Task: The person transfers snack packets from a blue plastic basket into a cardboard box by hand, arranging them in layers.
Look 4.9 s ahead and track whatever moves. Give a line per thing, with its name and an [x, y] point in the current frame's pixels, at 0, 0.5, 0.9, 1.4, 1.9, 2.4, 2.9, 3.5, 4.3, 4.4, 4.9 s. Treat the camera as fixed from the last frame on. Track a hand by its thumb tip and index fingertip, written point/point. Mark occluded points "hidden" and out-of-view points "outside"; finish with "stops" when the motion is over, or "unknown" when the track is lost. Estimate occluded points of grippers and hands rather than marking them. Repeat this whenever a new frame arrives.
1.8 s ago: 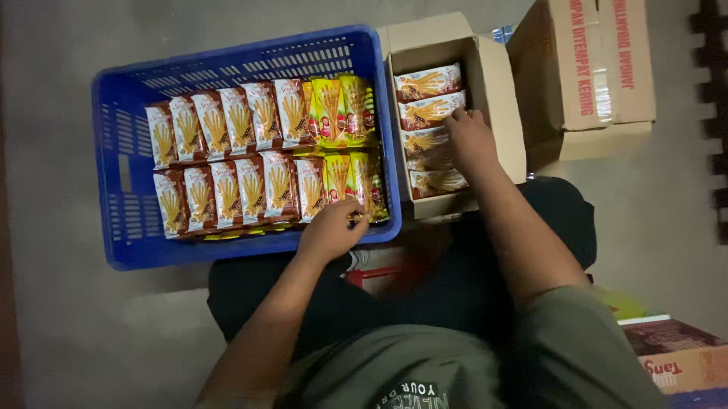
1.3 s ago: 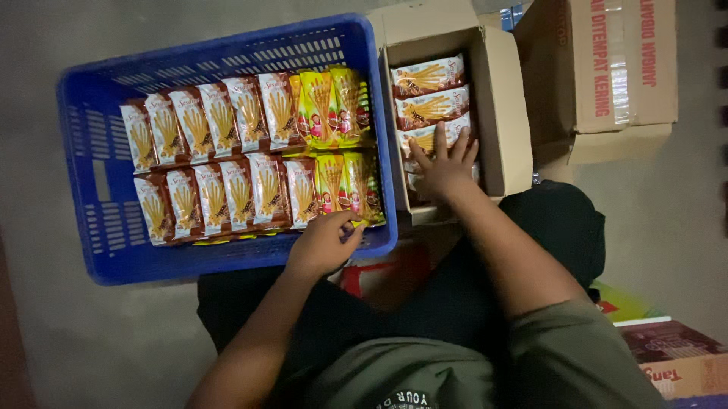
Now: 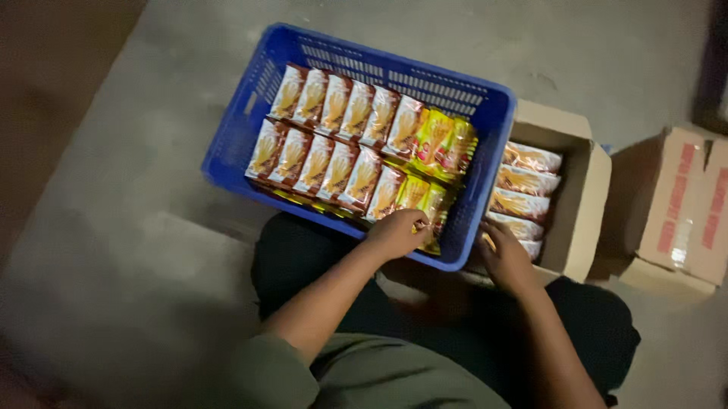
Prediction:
white and brown snack packet: [405, 126] [405, 126] [410, 119] [415, 122] [448, 200] [470, 274] [530, 252] [510, 226] stops
left hand: [429, 236]/[429, 231] [414, 143]/[398, 134] [420, 155]/[402, 132] [415, 150]/[400, 131] [420, 226]/[434, 195] [442, 288]/[469, 267] [430, 254]/[437, 231] [426, 250]/[423, 245] [429, 249]/[426, 245] [430, 249]/[427, 245] [427, 248]/[421, 245]
right hand: [480, 246]/[478, 230] [505, 268]/[502, 259] [504, 271]/[498, 263] [504, 268]/[491, 256] [502, 256]/[502, 240] [494, 309]/[497, 272] [553, 293]/[567, 266] [534, 240]/[531, 230] [508, 243]/[515, 217] [496, 243]/[504, 216] [494, 243]/[501, 216]

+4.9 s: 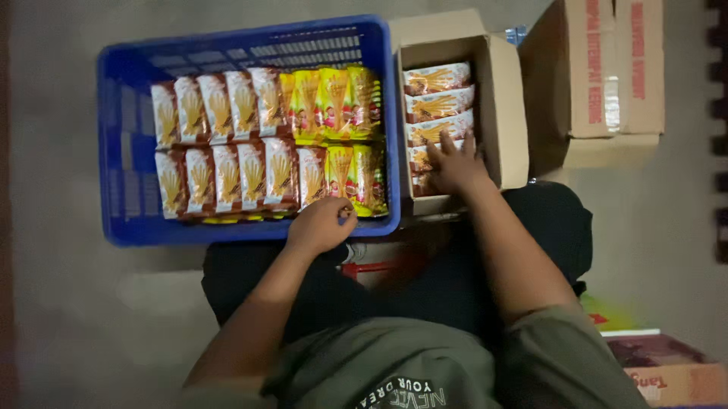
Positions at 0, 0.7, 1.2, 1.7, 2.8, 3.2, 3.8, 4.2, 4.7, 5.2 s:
white and brown snack packet: [280, 173] [280, 173] [275, 151] [276, 152] [394, 228] [440, 200] [452, 173] [444, 180] [440, 180] [428, 178]
left hand: [355, 222]/[352, 219] [298, 196]/[293, 187] [291, 176]/[265, 161] [283, 185]/[261, 167] [377, 260]/[386, 229] [391, 249]/[373, 200] [362, 218]/[357, 208] [362, 213]/[359, 208] stops
right hand: [432, 181]/[431, 150] [467, 201]/[458, 189] [459, 188]/[449, 184] [459, 187]/[447, 184] [426, 255]/[408, 217] [478, 225]/[484, 192] [489, 175]/[484, 157] [473, 190]/[469, 175] [458, 180]/[464, 167] [435, 181]/[443, 183]

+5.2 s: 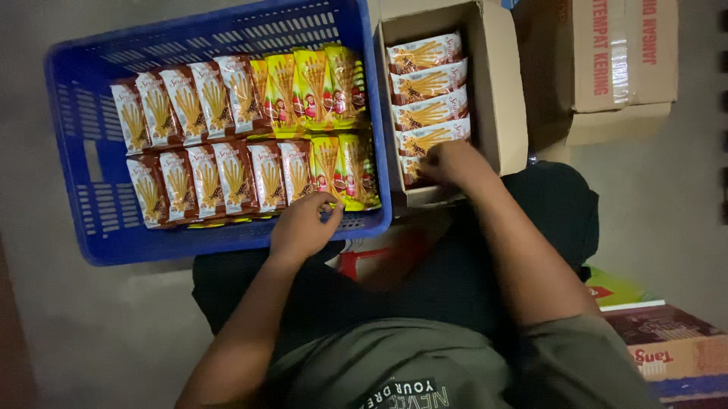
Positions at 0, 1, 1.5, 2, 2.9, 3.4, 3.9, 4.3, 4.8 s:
white and brown snack packet: [414, 170] [432, 170] stops
white and brown snack packet: [296, 170] [296, 170] [296, 170] [299, 166] [302, 159] [342, 192] [393, 231] [441, 175] [444, 63]
left hand: [342, 214]/[338, 210] [336, 215]/[336, 213] [331, 218]/[328, 208] [288, 192]/[276, 176] [304, 199]/[292, 197] [310, 250]/[306, 219] [374, 276]/[381, 239] [358, 227]/[355, 213] [361, 222]/[350, 226]
right hand: [421, 174]/[431, 174] [445, 165]/[435, 145] [439, 178]/[433, 168] [441, 175]/[435, 167] [437, 176]/[436, 169] [428, 188]/[418, 172] [428, 271]/[418, 242] [483, 212]/[484, 184] [490, 90]/[492, 58]

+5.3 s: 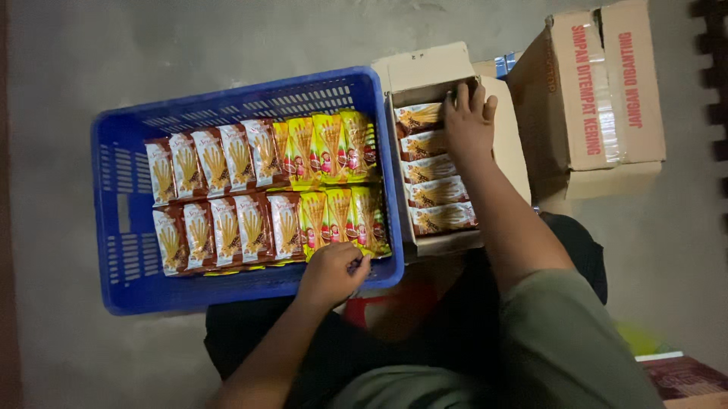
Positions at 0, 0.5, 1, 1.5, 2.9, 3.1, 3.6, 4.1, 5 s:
white and brown snack packet: [286, 225] [286, 225] [286, 225] [286, 225] [281, 207] [285, 205] [288, 223] [383, 277] [469, 171]
left hand: [369, 265]/[358, 273] [368, 261]/[357, 274] [365, 264]/[352, 274] [360, 265]/[353, 271] [297, 231]/[288, 217] [285, 226]/[277, 216] [284, 264]/[284, 253] [359, 308]/[365, 289] [359, 271]/[353, 258]
right hand: [461, 126]/[451, 105] [403, 151]/[405, 119] [420, 162]/[416, 134] [448, 249]/[439, 235] [443, 226]/[439, 225] [445, 225]/[441, 226] [439, 227]/[443, 218] [416, 305]/[388, 265] [505, 200]/[510, 177]

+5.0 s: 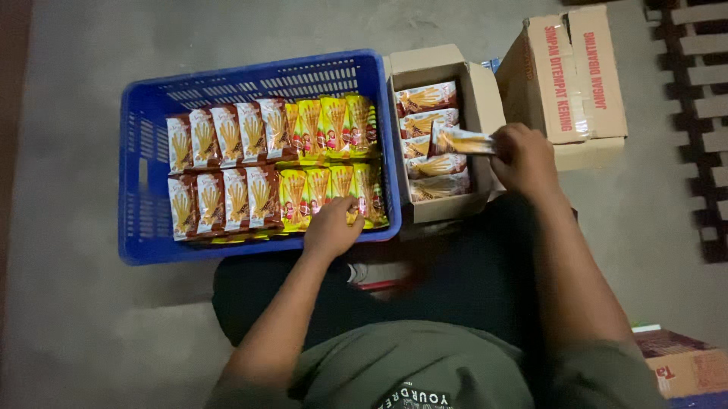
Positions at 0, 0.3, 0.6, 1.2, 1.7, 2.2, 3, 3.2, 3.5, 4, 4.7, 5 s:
white and brown snack packet: [462, 141] [434, 117] [424, 123] [427, 118] stops
white and brown snack packet: [263, 195] [263, 195] [263, 195] [263, 195] [263, 195] [263, 195] [263, 195] [254, 178] [260, 176] [251, 176] [373, 208] [403, 223]
left hand: [362, 223]/[357, 214] [362, 216]/[359, 215] [360, 215]/[361, 213] [357, 209]/[358, 214] [356, 209]/[355, 215] [356, 210]/[351, 219] [257, 193]/[250, 191] [266, 196]/[240, 192] [258, 200]/[253, 198] [261, 200]/[245, 200] [356, 246]/[354, 214] [388, 251]/[393, 221]
right hand: [493, 165]/[497, 144] [466, 131]/[462, 120] [456, 125]/[444, 112] [408, 149]/[408, 120] [405, 153]/[407, 119] [434, 178]/[434, 160] [443, 192]/[440, 189] [448, 191]/[442, 191] [446, 188]/[442, 189] [443, 191]/[440, 192] [408, 239]/[384, 193] [431, 250]/[416, 214]

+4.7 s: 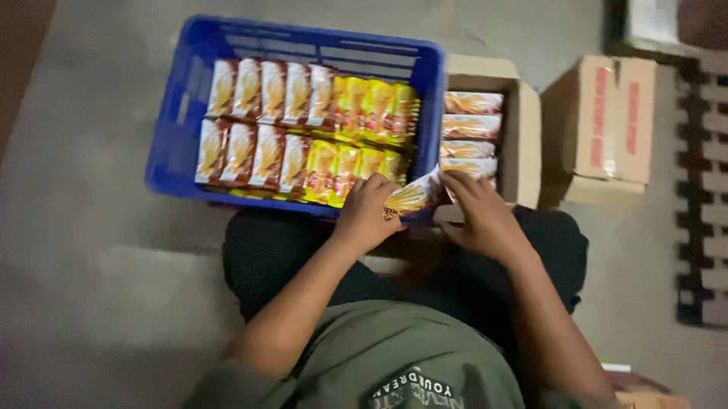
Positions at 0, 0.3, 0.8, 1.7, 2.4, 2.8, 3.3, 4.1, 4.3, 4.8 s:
white and brown snack packet: [414, 195] [438, 217] [481, 188] [465, 149] [477, 148] stops
left hand: [393, 226]/[398, 196] [421, 239]/[432, 212] [418, 212]/[409, 182] [407, 201]/[402, 199] [408, 196]/[404, 193] [404, 197]/[399, 196] [404, 195]/[399, 198] [387, 184]/[386, 178] [354, 128]/[349, 126] [349, 117]/[316, 105]
right hand: [446, 231]/[437, 181] [463, 246]/[458, 209] [515, 218]/[521, 194] [493, 150]/[496, 146] [447, 159]/[445, 136] [449, 156]/[445, 133] [453, 186]/[457, 159] [463, 209]/[462, 196] [470, 207]/[469, 201] [471, 205]/[466, 199]

